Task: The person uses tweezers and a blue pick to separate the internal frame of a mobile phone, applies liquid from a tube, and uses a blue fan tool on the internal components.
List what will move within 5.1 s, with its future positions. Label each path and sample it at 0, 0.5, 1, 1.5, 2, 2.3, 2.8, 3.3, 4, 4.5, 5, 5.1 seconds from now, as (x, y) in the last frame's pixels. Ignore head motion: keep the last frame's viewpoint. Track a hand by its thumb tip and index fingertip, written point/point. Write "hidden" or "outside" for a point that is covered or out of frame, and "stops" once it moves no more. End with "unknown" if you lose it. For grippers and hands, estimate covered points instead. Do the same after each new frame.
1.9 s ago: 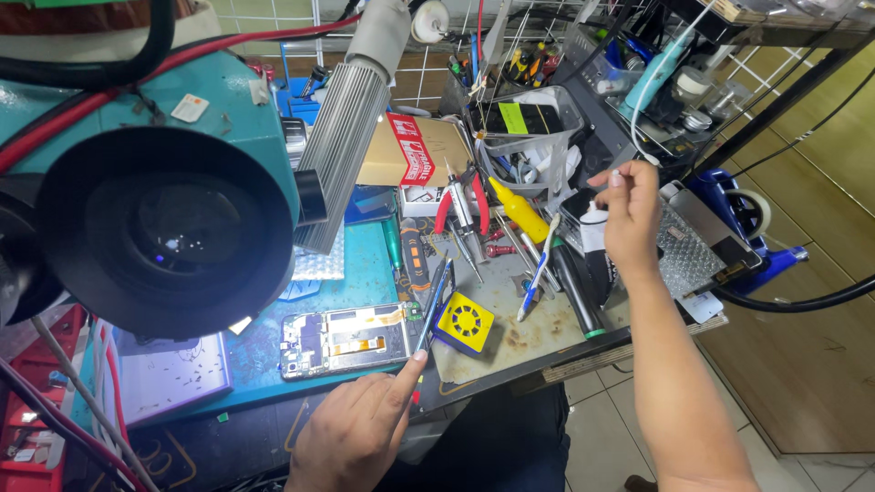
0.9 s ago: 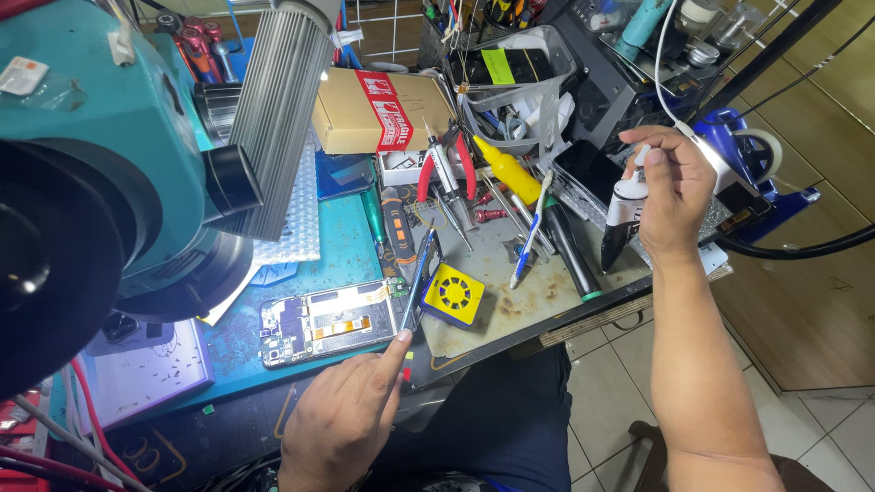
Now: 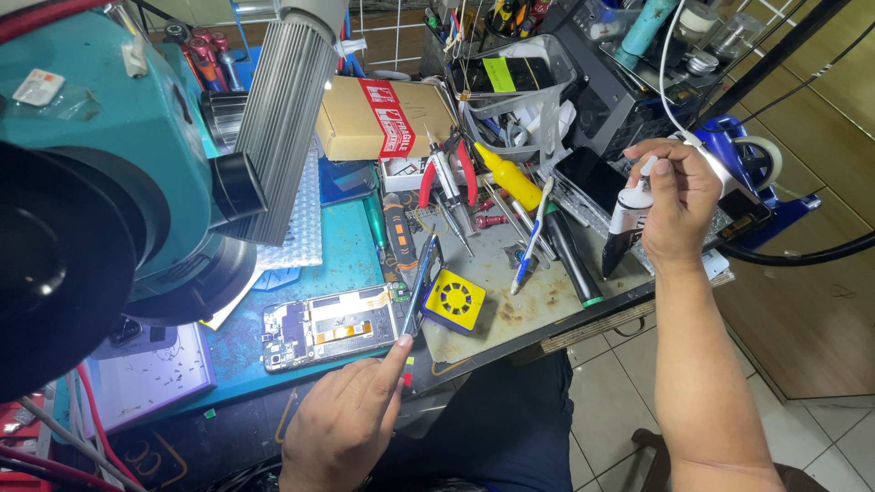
right hand: (657, 160)/(646, 162) (659, 161)/(647, 164) (652, 157)/(651, 160) (661, 155)/(661, 164) (681, 153)/(677, 159) (676, 156)/(671, 163) (674, 156)/(669, 163) (675, 156)/(671, 164) (674, 158)/(670, 165) (661, 160)/(657, 166) (649, 173)/(651, 165) (647, 174)/(649, 165)

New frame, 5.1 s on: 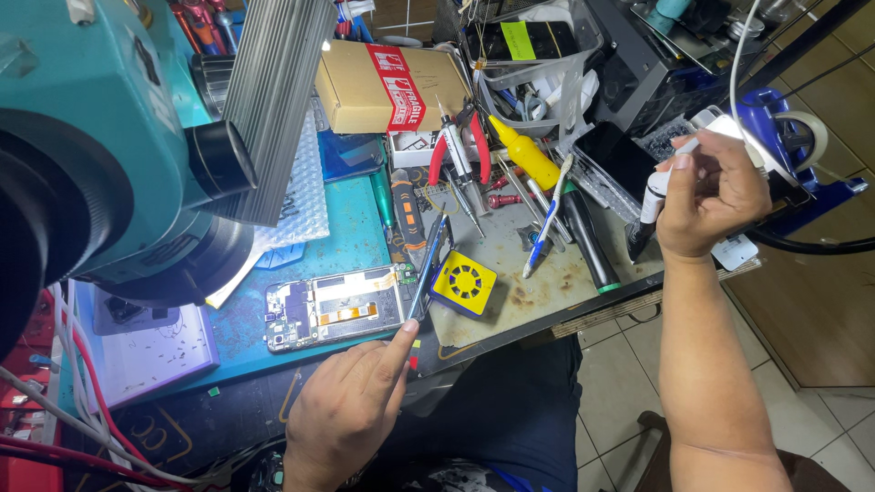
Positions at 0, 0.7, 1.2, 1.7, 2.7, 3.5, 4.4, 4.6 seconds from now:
black and white glue tube: (651, 204) (649, 209) (617, 206) (603, 187) stops
white charging cable: (734, 68) (709, 87) (637, 85) (645, 75) stops
black phone panel: (615, 157) (615, 157) (615, 157) (615, 157) (623, 155) (651, 171) stops
right hand: (686, 151)/(690, 140) (680, 150)/(681, 151) (620, 137)/(622, 144) (610, 138)/(617, 124) (623, 199)/(656, 144) (470, 299)/(489, 245) (467, 307)/(483, 244) (466, 311)/(481, 244)

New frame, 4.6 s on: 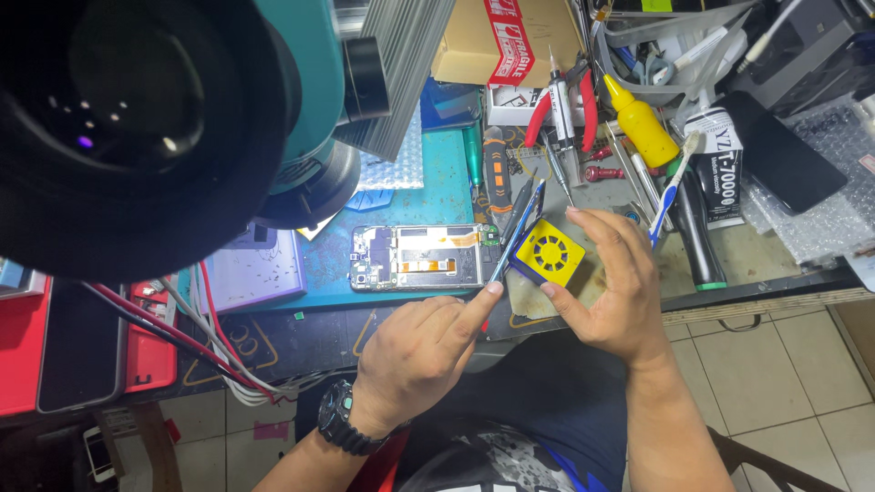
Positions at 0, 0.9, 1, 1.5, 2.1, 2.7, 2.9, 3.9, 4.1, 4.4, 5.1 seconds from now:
yellow and blue UV fan tool: (548, 254) (560, 257) (561, 264) (555, 264) (556, 259) (557, 264) (558, 261) (560, 267) stops
blue-edged phone screen: (518, 231) (525, 237) (528, 242) (529, 240) (528, 237) (531, 242) (530, 240) (533, 245) stops
left hand: (472, 327)/(496, 281) (469, 335)/(500, 288) (468, 337)/(501, 289) (471, 337)/(503, 288) (467, 335)/(501, 286) (467, 335)/(502, 289) (465, 336)/(503, 290) (472, 339)/(504, 297) stops
right hand: (543, 283)/(576, 214) (551, 284)/(573, 222) (550, 285)/(561, 231) (542, 288)/(551, 234) (539, 289)/(563, 216) (540, 289)/(564, 225) (541, 288)/(563, 225) (541, 293)/(569, 229) stops

